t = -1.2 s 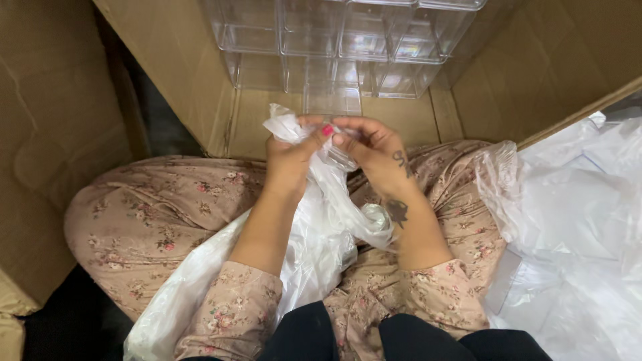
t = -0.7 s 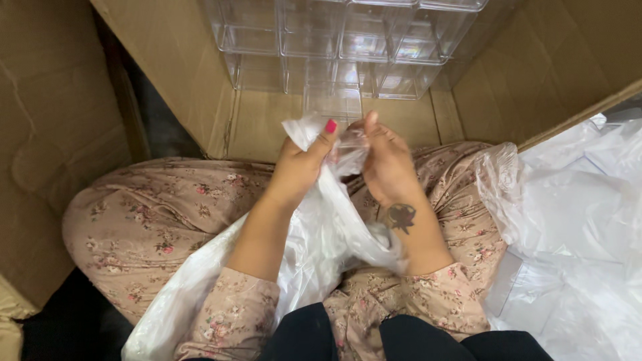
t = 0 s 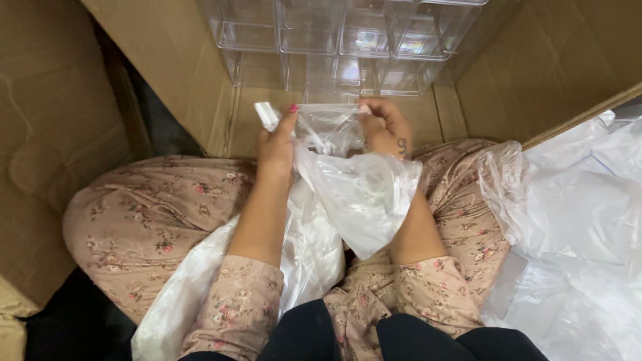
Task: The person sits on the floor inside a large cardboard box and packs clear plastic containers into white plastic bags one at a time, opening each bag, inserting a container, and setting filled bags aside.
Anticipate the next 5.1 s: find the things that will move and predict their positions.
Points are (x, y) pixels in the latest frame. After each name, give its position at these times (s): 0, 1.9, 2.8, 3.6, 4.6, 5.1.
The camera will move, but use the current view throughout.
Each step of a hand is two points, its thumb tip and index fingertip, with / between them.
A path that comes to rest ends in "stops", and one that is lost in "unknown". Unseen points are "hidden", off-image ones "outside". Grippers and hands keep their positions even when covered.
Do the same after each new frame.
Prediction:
bunch of thin white plastic bags: (336, 186) (345, 179) (342, 193) (343, 189) (340, 192) (337, 203)
left hand: (291, 110)/(291, 108) (312, 126)/(312, 91) (312, 108)/(329, 95) (342, 124)/(339, 108) (307, 104)/(316, 112) (305, 116)/(304, 117)

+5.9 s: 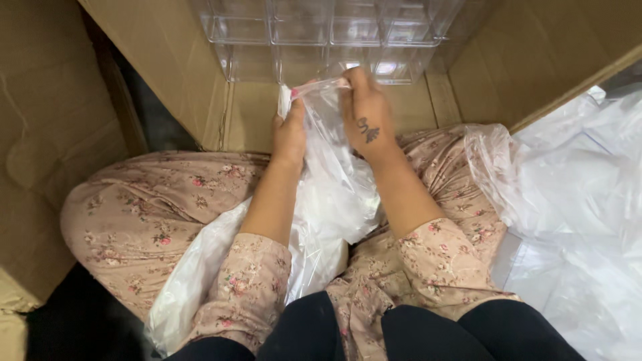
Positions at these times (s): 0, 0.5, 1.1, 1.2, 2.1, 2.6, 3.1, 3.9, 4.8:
bunch of thin white plastic bags: (331, 180) (328, 188) (310, 181) (310, 189) (331, 224) (336, 196) (320, 191) (306, 102) (330, 84)
thin translucent plastic bag: (329, 135) (334, 142) (346, 160) (349, 163) (293, 156) hidden hidden hidden hidden
clear plastic container: (329, 100) (332, 120) (344, 144) (345, 153) (287, 156) hidden hidden hidden hidden
left hand: (298, 98)/(299, 98) (305, 95)/(308, 97) (328, 141)/(334, 109) (330, 138)/(338, 117) (349, 160)/(352, 141) (344, 139)/(341, 137) (297, 136)/(310, 115) (251, 41)/(261, 11) (323, 59)/(319, 48)
right hand: (348, 82)/(351, 77) (350, 81)/(342, 82) (369, 93)/(347, 101) (370, 96)/(345, 108) (414, 132)/(395, 152) unknown

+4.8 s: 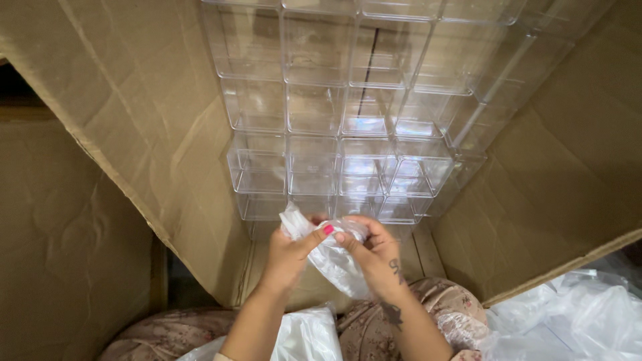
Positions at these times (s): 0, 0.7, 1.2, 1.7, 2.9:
bunch of thin white plastic bags: (329, 253) (334, 276) (336, 281) (334, 283) (347, 270)
thin translucent plastic bag: hidden hidden (343, 271) (344, 273) (339, 237)
left hand: (324, 231)/(322, 221) (314, 220)/(324, 233) (329, 242)/(328, 232) (329, 240)/(327, 232) (295, 196)/(315, 189)
right hand: (341, 237)/(344, 216) (342, 236)/(338, 240) (340, 241)/(338, 223) (343, 231)/(340, 231) (324, 174)/(331, 153)

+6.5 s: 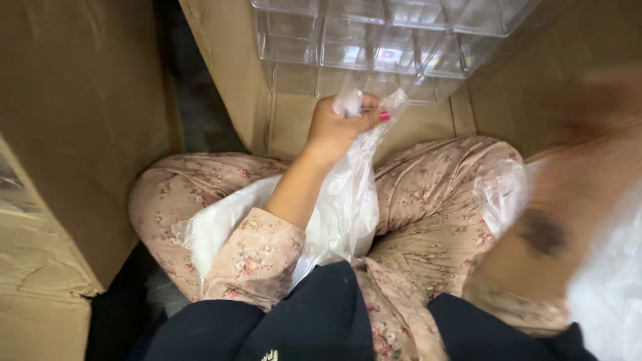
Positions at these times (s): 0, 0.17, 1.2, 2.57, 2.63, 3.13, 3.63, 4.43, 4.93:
bunch of thin white plastic bags: (359, 150) (359, 150) (362, 148) (337, 176) (334, 176) (346, 146) (353, 141) (348, 133) (345, 143)
thin translucent plastic bag: hidden hidden (369, 105) (363, 157) (362, 157) (623, 139) hidden hidden hidden
clear plastic container: hidden hidden (392, 22) (368, 137) (367, 141) hidden hidden hidden hidden
left hand: (382, 116)/(379, 107) (372, 115)/(378, 105) (338, 84)/(348, 88) (345, 110)/(349, 107) (345, 109)/(351, 108) (344, 100)/(342, 103) (356, 129)/(361, 94) (358, 124)/(359, 107) (353, 122)/(349, 112)
right hand: (533, 123)/outside (387, 127)/(439, 58) (375, 42)/(394, 34) (401, 112)/(390, 105) (397, 113)/(386, 107) (641, 166)/(631, 148) unknown

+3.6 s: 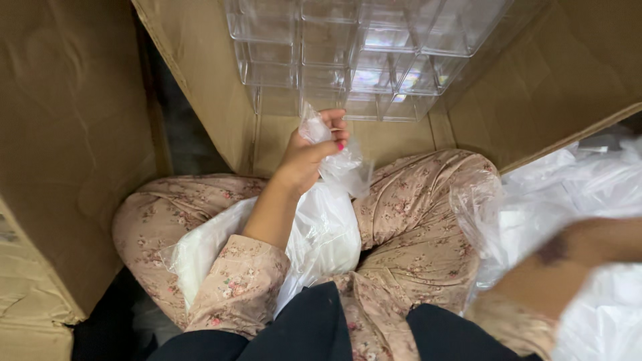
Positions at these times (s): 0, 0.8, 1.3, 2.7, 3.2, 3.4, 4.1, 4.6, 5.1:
bunch of thin white plastic bags: (336, 158) (332, 150) (329, 160) (357, 113) (361, 151) (363, 160) (340, 148) (356, 152) (391, 171)
thin translucent plastic bag: hidden (344, 161) (343, 165) (384, 112) (401, 142) (405, 169) hidden hidden hidden
clear plastic container: hidden (388, 29) (388, 29) (396, 24) (399, 109) (399, 146) hidden hidden hidden
left hand: (338, 147)/(341, 114) (340, 142)/(341, 126) (335, 140)/(332, 130) (359, 60)/(364, 65) (376, 106)/(381, 80) (379, 134)/(385, 110) (348, 149)/(358, 110) (336, 112)/(372, 101) (325, 203)/(349, 100)

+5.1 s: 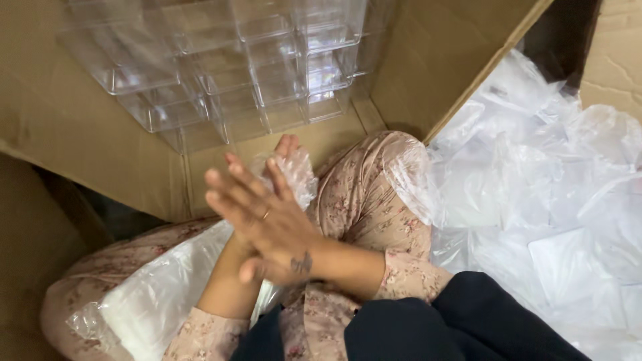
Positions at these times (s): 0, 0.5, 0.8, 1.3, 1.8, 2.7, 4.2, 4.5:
bunch of thin white plastic bags: (293, 178) (283, 180) (266, 174) (290, 144) (280, 136) (256, 174) hidden hidden
wrapped pack of white bags: (186, 286) (186, 286) (186, 286) (186, 286) (186, 286) (186, 286) (200, 300) (157, 331)
clear plastic container: hidden (267, 40) (267, 40) (273, 47) (269, 110) (248, 178) hidden hidden
left hand: (216, 237)/(218, 127) (279, 170)/(295, 151) (243, 141)/(257, 147) (274, 116)/(294, 119) (254, 111)/(275, 101) (258, 140)/(270, 129) (245, 236)/(220, 239) (173, 253)/(150, 261)
right hand: (233, 221)/(229, 145) (264, 149)/(272, 107) (287, 146)/(282, 158) (282, 79)/(282, 64) (285, 94)/(283, 72) (311, 126)/(303, 127) (537, 156)/(540, 150) (380, 163)/(378, 155)

